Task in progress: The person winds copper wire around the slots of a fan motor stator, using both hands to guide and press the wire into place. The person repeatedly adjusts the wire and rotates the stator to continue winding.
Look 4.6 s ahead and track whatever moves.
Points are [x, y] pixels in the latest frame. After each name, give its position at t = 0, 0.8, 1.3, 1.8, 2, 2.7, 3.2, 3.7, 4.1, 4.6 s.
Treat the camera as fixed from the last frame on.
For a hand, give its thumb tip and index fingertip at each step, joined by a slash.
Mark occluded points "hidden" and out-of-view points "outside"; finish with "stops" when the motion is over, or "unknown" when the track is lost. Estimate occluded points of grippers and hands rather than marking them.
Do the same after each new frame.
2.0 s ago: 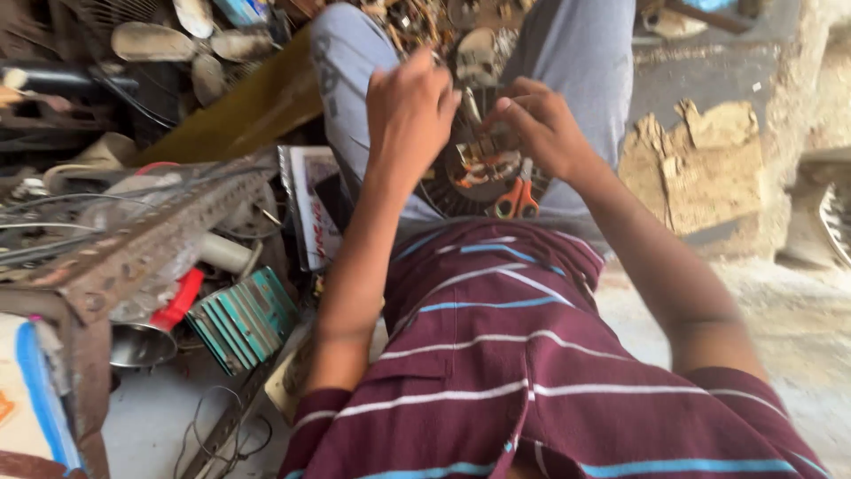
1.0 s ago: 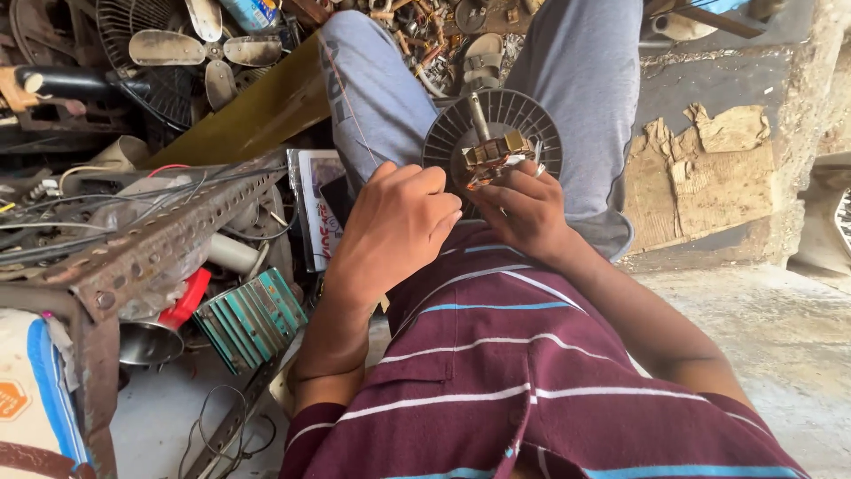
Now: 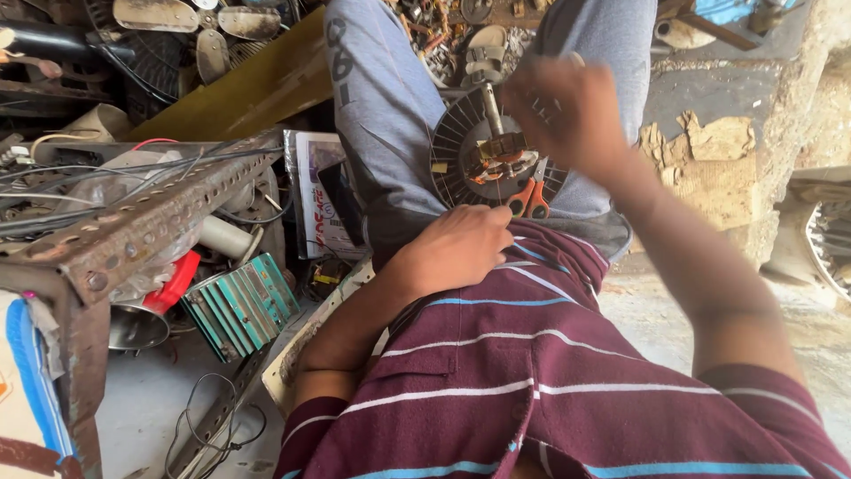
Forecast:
fan motor stator with shaft: [501, 150] [505, 148] [510, 140] [504, 155] [510, 151] [504, 150] [496, 150] [483, 131] [499, 148] [517, 145]
thin copper wire: [511, 200] [494, 107] [507, 173] [479, 98] [504, 186] [522, 110] [483, 106] [476, 97] [474, 101] [501, 182]
left hand: [507, 256]/[496, 245] [495, 101]/[476, 97] [501, 193]/[494, 201] [479, 97]/[465, 100] [495, 189]/[486, 183] [526, 94]/[510, 91] [481, 96]/[465, 92] [473, 89]/[459, 88] [471, 106]/[456, 104] [497, 205]/[487, 205]
right hand: [511, 123]/[503, 116] [531, 110]/[516, 123] [518, 199]/[510, 183] [528, 123]/[513, 134] [526, 112]/[509, 132] [520, 177]/[523, 173] [532, 123]/[513, 125] [522, 103]/[493, 125] [536, 95]/[510, 120] [512, 203]/[505, 172]

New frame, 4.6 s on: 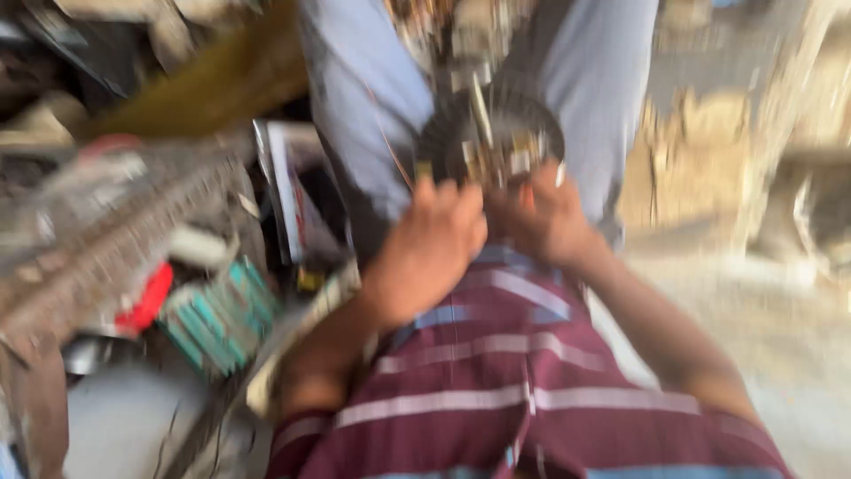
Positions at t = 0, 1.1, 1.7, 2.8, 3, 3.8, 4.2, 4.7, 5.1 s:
fan motor stator with shaft: [499, 156] [489, 176] [510, 178] [491, 171] [498, 168] [490, 185] [494, 173] [489, 173] [492, 166]
thin copper wire: [483, 197] [495, 213] [516, 171] [500, 211] [510, 206] [461, 151] [489, 220] [492, 110] [482, 203]
left hand: [480, 223]/[469, 223] [488, 241]/[481, 243] [514, 160]/[501, 169] [495, 245]/[482, 254] [503, 229]/[493, 234] [460, 142]/[444, 143] [481, 251]/[479, 256] [492, 103]/[483, 100] [475, 202]/[461, 203]
right hand: [497, 216]/[487, 185] [513, 172]/[507, 161] [498, 198]/[501, 197] [497, 230]/[496, 214] [495, 228]/[496, 216] [526, 147]/[500, 147] [506, 208]/[498, 189] [515, 185]/[520, 188] [509, 123]/[491, 142]

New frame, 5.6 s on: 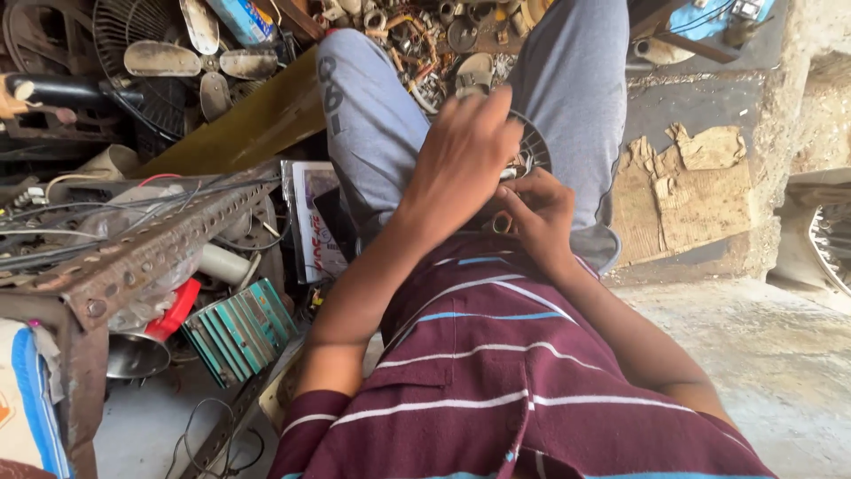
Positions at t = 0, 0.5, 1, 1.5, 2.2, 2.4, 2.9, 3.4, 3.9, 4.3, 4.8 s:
fan motor stator with shaft: [509, 169] [492, 163] [484, 151] [483, 152] [487, 150] [503, 151] [482, 155] [478, 167] [482, 164] [478, 148] [505, 155]
thin copper wire: [513, 149] [470, 180] [468, 174] [475, 175] [487, 186] [507, 123] [479, 119] [467, 119] [466, 188] [467, 191] [513, 141]
left hand: [500, 143]/[492, 146] [463, 179]/[456, 184] [458, 180]/[458, 174] [468, 190]/[470, 181] [475, 198]/[471, 206] [500, 113]/[493, 121] [479, 106]/[468, 103] [469, 120]/[457, 117] [465, 190]/[457, 185] [463, 211]/[455, 220] [496, 142]/[492, 152]
right hand: [497, 192]/[500, 189] [505, 122]/[484, 146] [502, 178]/[504, 156] [480, 111]/[473, 132] [495, 198]/[492, 185] [494, 181]/[500, 178] [486, 173]/[490, 163] [509, 174]/[510, 156] [503, 110]/[481, 127] [487, 202]/[476, 188] [494, 181]/[498, 174]

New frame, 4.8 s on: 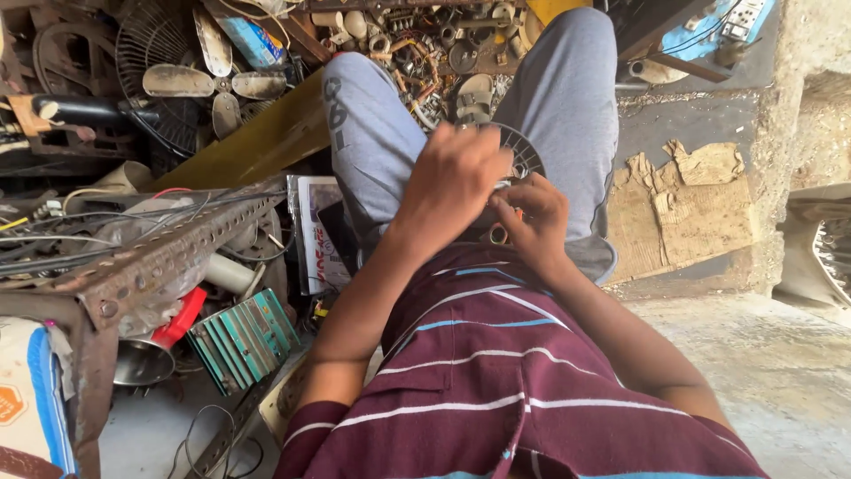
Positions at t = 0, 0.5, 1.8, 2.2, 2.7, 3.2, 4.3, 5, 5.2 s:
fan motor stator with shaft: [503, 180] [485, 184] [489, 174] [498, 180] [486, 186] [486, 176] stops
thin copper wire: [508, 166] [461, 171] [488, 209] [502, 156] [460, 146] [479, 219] [454, 172] [492, 141] [467, 129]
left hand: [492, 167]/[488, 177] [461, 163]/[446, 166] [486, 232]/[482, 222] [496, 151]/[484, 153] [458, 142]/[440, 143] [478, 233]/[473, 235] [454, 163]/[444, 167] [495, 125]/[485, 126] [468, 113]/[457, 113]
right hand: [494, 205]/[497, 197] [503, 126]/[484, 156] [503, 178]/[496, 169] [495, 208]/[500, 202] [502, 140]/[486, 163] [493, 228]/[487, 212] [500, 135]/[486, 158] [500, 202]/[502, 197] [507, 157]/[499, 162]

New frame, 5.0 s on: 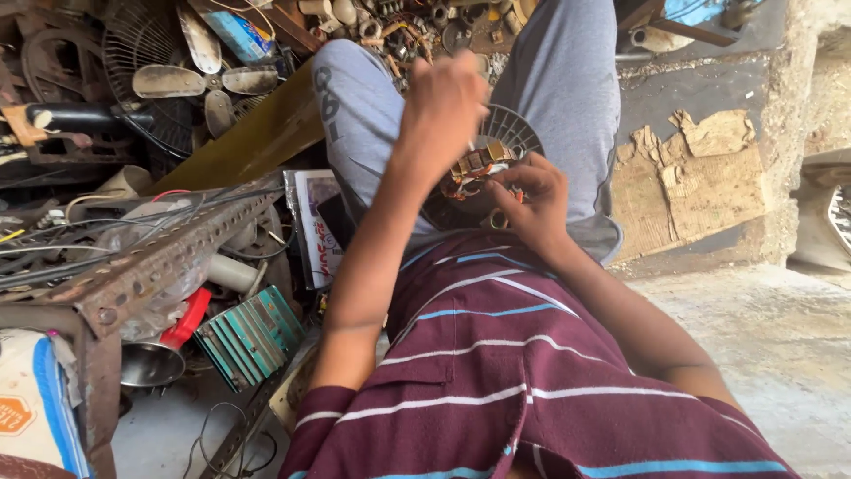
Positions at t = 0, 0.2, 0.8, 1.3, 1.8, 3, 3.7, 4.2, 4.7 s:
fan motor stator with shaft: [477, 164] [476, 160] [482, 155] [481, 158] [479, 164] [478, 162] [503, 173] [480, 174] [474, 150]
thin copper wire: [484, 120] [457, 109] [485, 192] [485, 195] [479, 124] [468, 117] [501, 166] [457, 165] [488, 183]
left hand: [486, 103]/[475, 105] [457, 92]/[445, 92] [477, 201]/[474, 208] [480, 221]/[471, 233] [481, 109]/[468, 106] [463, 99]/[450, 96] [485, 173]/[479, 177] [454, 153]/[441, 155] [474, 203]/[471, 210]
right hand: [495, 183]/[497, 178] [499, 136]/[492, 142] [493, 209]/[488, 198] [488, 216]/[479, 197] [509, 163]/[508, 154] [503, 141]/[493, 138] [496, 201]/[499, 191] [498, 118]/[482, 144] [493, 199]/[490, 182]

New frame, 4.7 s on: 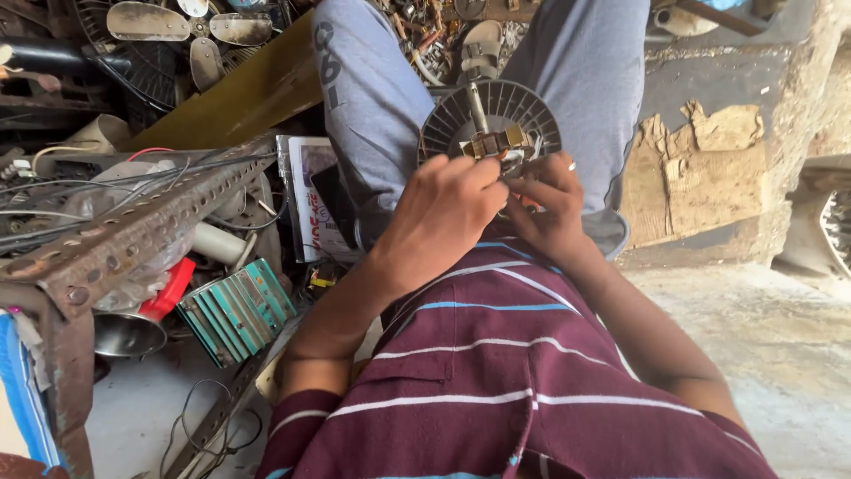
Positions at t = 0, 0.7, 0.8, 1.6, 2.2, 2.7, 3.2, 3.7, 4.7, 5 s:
fan motor stator with shaft: [492, 145] [489, 151] [490, 149] [494, 158] [493, 153] [496, 158] [499, 155] [495, 154] [498, 148] [510, 158]
thin copper wire: [505, 182] [488, 110] [478, 105] [516, 116] [493, 196] [509, 88] [492, 188] [498, 186] [492, 197] [527, 121]
left hand: [491, 204]/[486, 211] [486, 93]/[467, 90] [477, 95]/[458, 94] [515, 101]/[501, 102] [490, 212]/[486, 217] [511, 66]/[504, 71] [478, 206]/[480, 205] [493, 201]/[486, 209] [490, 218]/[487, 220] [510, 99]/[502, 111]
right hand: [506, 198]/[506, 180] [525, 138]/[524, 116] [518, 121]/[501, 124] [503, 189]/[510, 183] [512, 155]/[506, 151] [519, 172]/[524, 159] [524, 111]/[511, 125] [505, 203]/[503, 189] [506, 207]/[498, 188] [503, 192]/[510, 181]

